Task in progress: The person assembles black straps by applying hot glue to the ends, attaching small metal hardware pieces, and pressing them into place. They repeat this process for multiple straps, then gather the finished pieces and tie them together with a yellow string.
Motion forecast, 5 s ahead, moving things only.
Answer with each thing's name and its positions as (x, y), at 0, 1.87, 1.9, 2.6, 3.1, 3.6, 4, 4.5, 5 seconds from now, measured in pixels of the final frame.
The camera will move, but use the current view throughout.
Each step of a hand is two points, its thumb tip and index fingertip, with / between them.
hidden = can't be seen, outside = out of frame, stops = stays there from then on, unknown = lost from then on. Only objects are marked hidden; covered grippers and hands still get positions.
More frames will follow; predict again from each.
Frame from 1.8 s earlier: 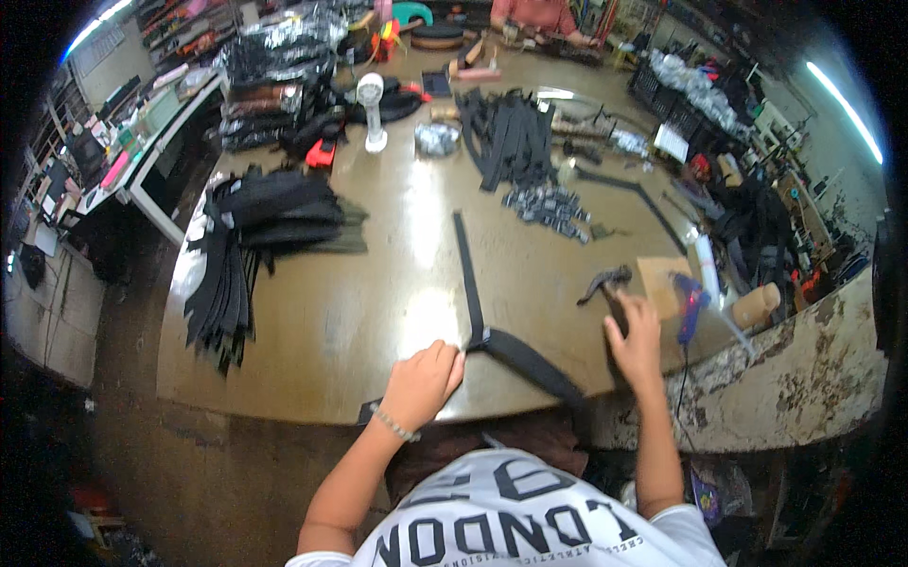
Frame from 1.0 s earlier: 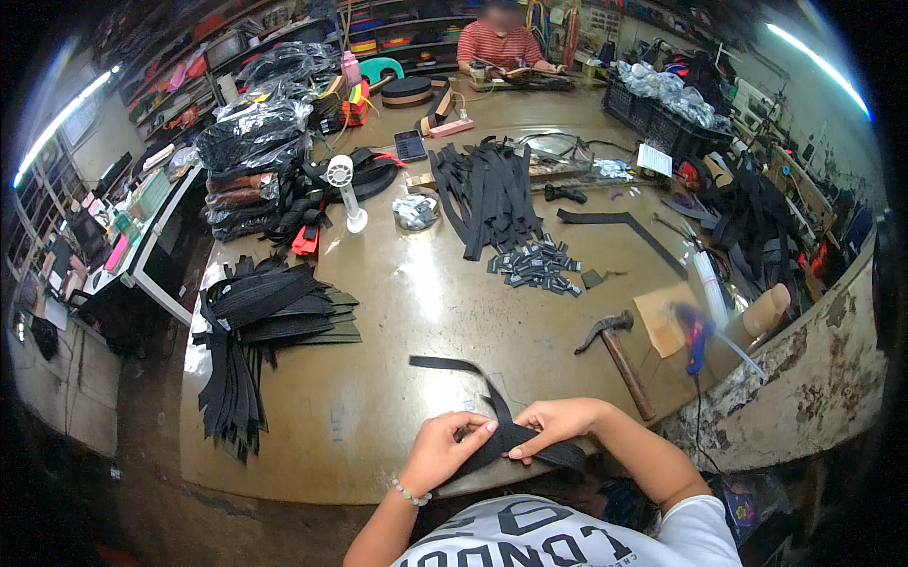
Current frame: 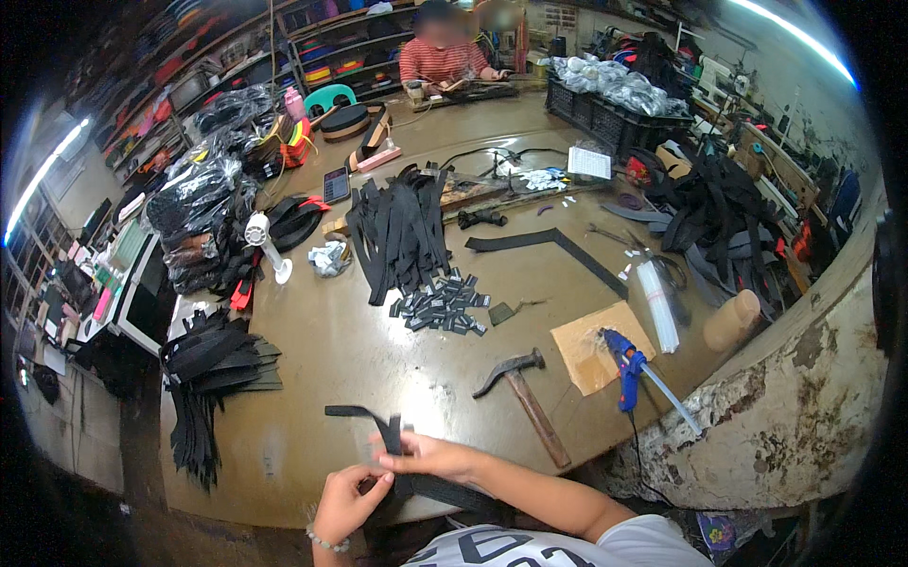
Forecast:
blue hot glue gun: (627, 361) (633, 346) (631, 342) (402, 411) (415, 456) (635, 349) (623, 363) stops
black crossed strap assembly: (394, 468) (375, 447) (376, 447) (383, 442) (384, 443) stops
bunch of black-and-white labels: hidden hidden hidden (359, 461) (358, 461) (339, 474) (354, 474) (347, 471) (310, 465)
single black-and-white label: hidden hidden hidden hidden hidden hidden hidden (388, 498) (360, 507)
left hand: (387, 478)/(382, 477) (359, 462)/(356, 448) (363, 464)/(361, 451) (373, 470)/(379, 448) (372, 468)/(379, 446) (324, 461)/(320, 432) (341, 468)/(348, 431) (321, 458)/(326, 428) (304, 468)/(295, 433)
right hand: (379, 464)/(372, 451) (617, 347)/(645, 331) (616, 342)/(640, 331) (405, 422)/(429, 402) (425, 471)/(443, 445) (625, 368)/(650, 384) (366, 491)/(363, 480) (400, 512)/(389, 497) (390, 522)/(372, 513)

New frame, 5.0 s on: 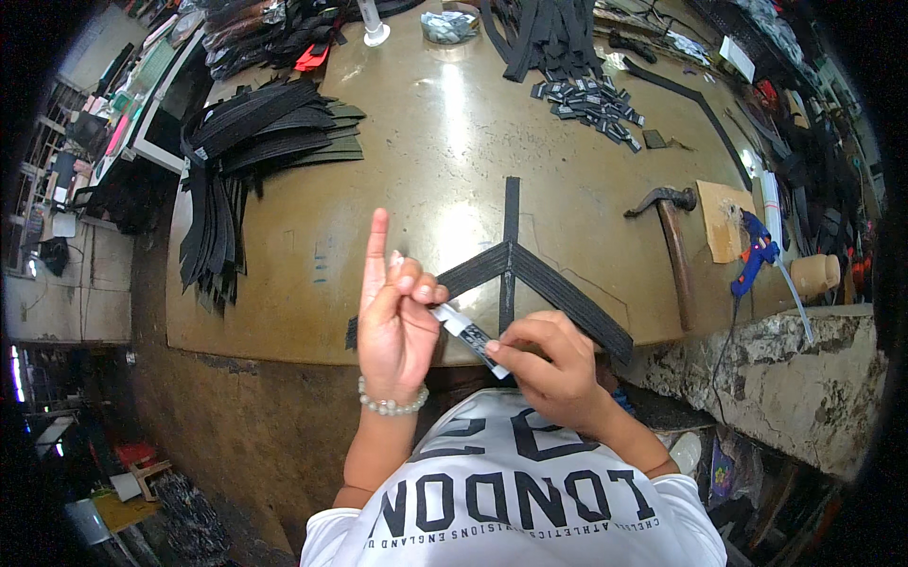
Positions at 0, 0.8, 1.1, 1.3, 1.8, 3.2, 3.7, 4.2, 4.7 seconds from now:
bunch of black-and-white labels: (399, 266) (412, 319) (419, 342) (458, 333) (461, 319) (449, 350) (448, 340) stops
single black-and-white label: (471, 337) (487, 377) (511, 273) (490, 299) (473, 312) (490, 342) (495, 328) (497, 319) (495, 316)
left hand: (395, 269)/(378, 217) (225, 220)/(200, 197) (381, 295)/(357, 226) (434, 291)/(416, 215) (449, 298)/(448, 255) (486, 350)/(481, 336) (486, 339)/(478, 330) (490, 330)/(486, 319) (484, 326)/(480, 317)
right hand: (504, 363)/(491, 347) (504, 391)/(500, 377) (524, 305)/(515, 288) (496, 325)/(483, 298) (474, 321)/(467, 311) (502, 348)/(495, 340) (511, 339)/(502, 329) (509, 331)/(500, 320) (508, 328)/(500, 322)

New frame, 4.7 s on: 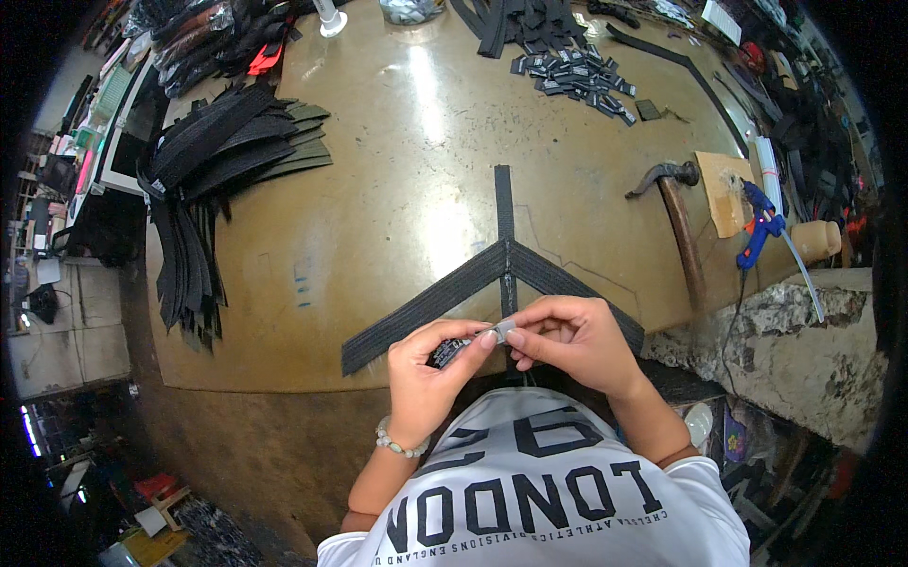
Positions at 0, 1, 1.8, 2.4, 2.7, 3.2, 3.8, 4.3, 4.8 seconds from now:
wooden-handled hammer: (680, 220) (680, 220) (680, 220) (658, 196) (640, 221) (552, 276) (672, 209) (676, 200) (683, 198)
black crossed strap assembly: (506, 252) (506, 252) (513, 257) (506, 250) (506, 256) (502, 252) (456, 108) (198, 151) (207, 147)
bunch of black-and-white labels: (447, 352) (468, 279) (474, 281) (462, 287) (455, 290) (443, 295) (238, 240) (144, 212) hidden
single black-and-white label: (501, 330) (499, 255) (494, 258) (492, 259) (491, 260) (491, 260) (443, 108) hidden hidden
left hand: (488, 335)/(482, 325) (489, 268)/(482, 258) (496, 269)/(490, 259) (499, 260)/(503, 237) (452, 245)/(463, 213) (449, 269)/(445, 241) (389, 124)/(392, 113) (154, 193)/(143, 189) (483, 50)/(464, 49)
right hand: (514, 336)/(504, 328) (522, 261)/(541, 258) (522, 235)/(506, 230) (636, 187)/(656, 167) (620, 243)/(626, 239) (551, 287)/(569, 280) (667, 214)/(682, 201) (660, 222)/(678, 210) (659, 217)/(676, 207)

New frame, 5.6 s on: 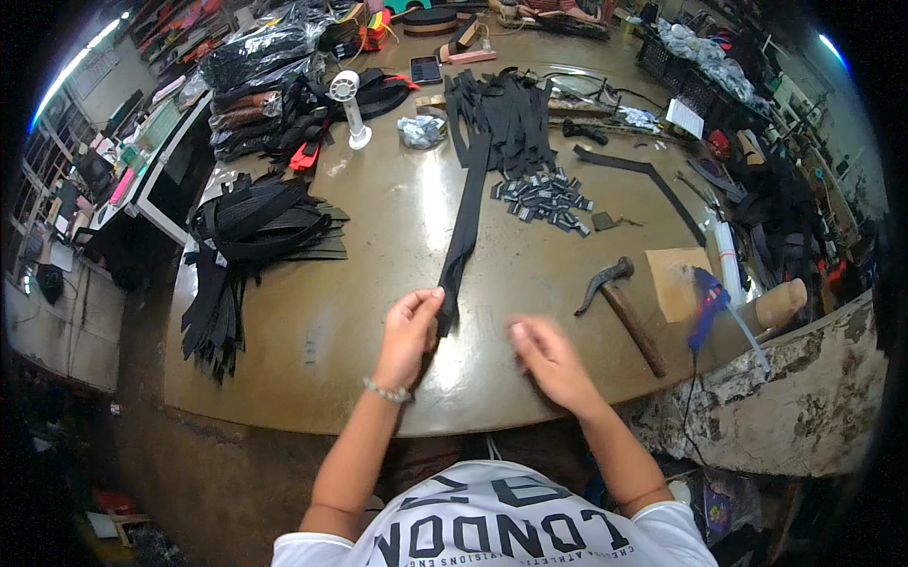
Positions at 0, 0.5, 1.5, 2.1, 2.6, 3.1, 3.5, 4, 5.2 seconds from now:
blue hot glue gun: (709, 301) (709, 301) (709, 301) (709, 301) (709, 301) (709, 301) (709, 301) (709, 301) (491, 292)
bunch of black-and-white labels: hidden (436, 402) (439, 414) (440, 414) (431, 405) (451, 418) (446, 423) hidden hidden
narrow black strap: (460, 248) (483, 292) (466, 277) (465, 276) (460, 284) (488, 302) (454, 300) (444, 304) (444, 304)
small bunch of narrow black straps: (470, 213) (458, 277) (463, 277) (463, 188) (496, 105) hidden hidden hidden hidden
left hand: (439, 295)/(443, 302) (454, 388)/(449, 387) (457, 402)/(448, 404) (457, 406)/(449, 406) (454, 395)/(447, 396) (479, 403)/(470, 401) (462, 416)/(454, 410) (458, 435)/(454, 417) (460, 438)/(456, 420)
right hand: (521, 328)/(520, 315) (494, 189)/(481, 197) (485, 179)/(482, 165) (489, 77)/(491, 69) (496, 88)/(506, 76) (498, 322)/(487, 321) (438, 208)/(454, 207) (658, 307)/(663, 307) (494, 313)/(508, 287)

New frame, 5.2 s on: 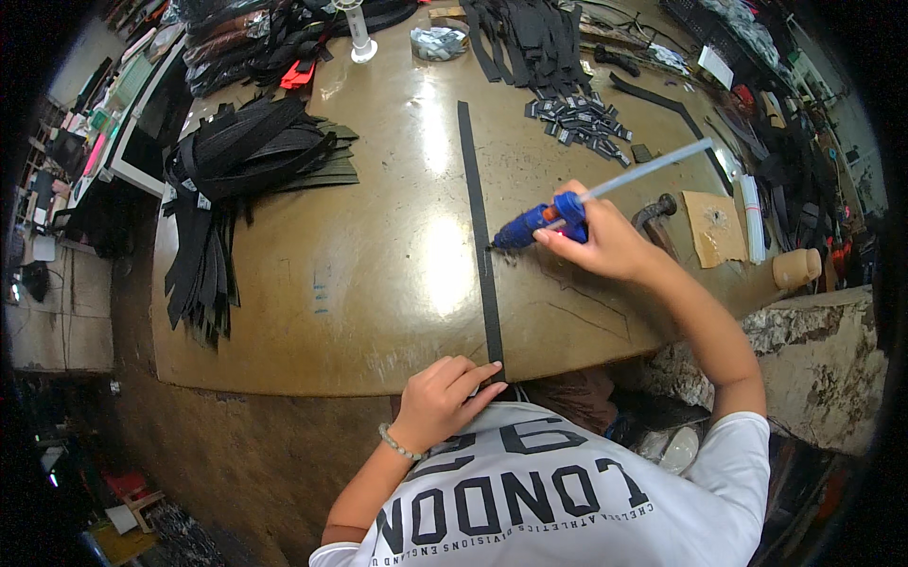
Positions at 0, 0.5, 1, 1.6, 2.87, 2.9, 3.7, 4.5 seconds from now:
blue hot glue gun: (545, 221) (746, 240) (741, 252) (741, 252) (741, 252) (741, 252) (734, 251) (540, 224)
wide V-shaped black strap: (680, 108) (680, 108) (686, 111) (709, 25) (485, 260) stops
left hand: (498, 386)/(495, 368) (489, 391)/(488, 371) (491, 392)/(487, 372) (497, 386)/(492, 366) (500, 378)/(491, 361) (496, 360)/(487, 346) (456, 279)/(455, 263) (471, 281)/(466, 263)
right hand: (541, 244)/(552, 216) (741, 232)/(736, 244) (677, 107)/(683, 108) (715, 63)/(704, 34) (496, 273)/(490, 253) (496, 273)/(489, 254) (725, 265)/(745, 277) (542, 241)/(554, 198)

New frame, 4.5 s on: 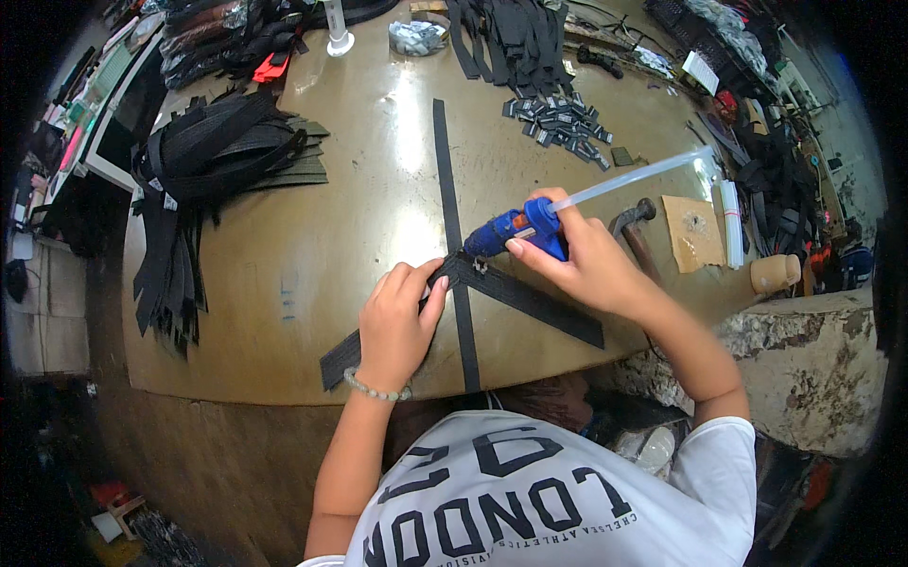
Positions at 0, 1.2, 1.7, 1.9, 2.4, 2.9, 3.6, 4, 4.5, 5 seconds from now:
blue hot glue gun: (516, 230) (722, 242) stops
bunch of black-and-white labels: hidden hidden (315, 365) (336, 349) (425, 349) (357, 346) (409, 311) (430, 312) (434, 320) (443, 324)
narrow black strap: (454, 241) (454, 241) (454, 241) (454, 241) (454, 241) (454, 241) (465, 274) (467, 272) (472, 274) (473, 265)
wide V-shaped black strap: (458, 266) (456, 269) (457, 268) (457, 268) (457, 268) (457, 268) (464, 296) (468, 297) (474, 299) (477, 303)
small folded black tag: hidden hidden (536, 138) (544, 123) (457, 339) (470, 266) hidden hidden (462, 306) (462, 307)
left hand: (443, 286)/(438, 267) (431, 286)/(428, 264) (326, 331)/(321, 315) (353, 321)/(353, 305) (473, 354)/(459, 335) (405, 350)/(398, 344) (439, 304)/(418, 297) (456, 304)/(442, 291) (455, 310)/(454, 298) (458, 314)/(458, 304)
right hand: (517, 247)/(531, 201) (698, 252)/(697, 269) (537, 142)/(535, 134) (547, 132)/(541, 125) (481, 357)/(462, 341) (479, 294)/(475, 272) (511, 317)/(509, 302) (513, 319)/(511, 305) (498, 405)/(464, 391) (485, 293)/(480, 284)

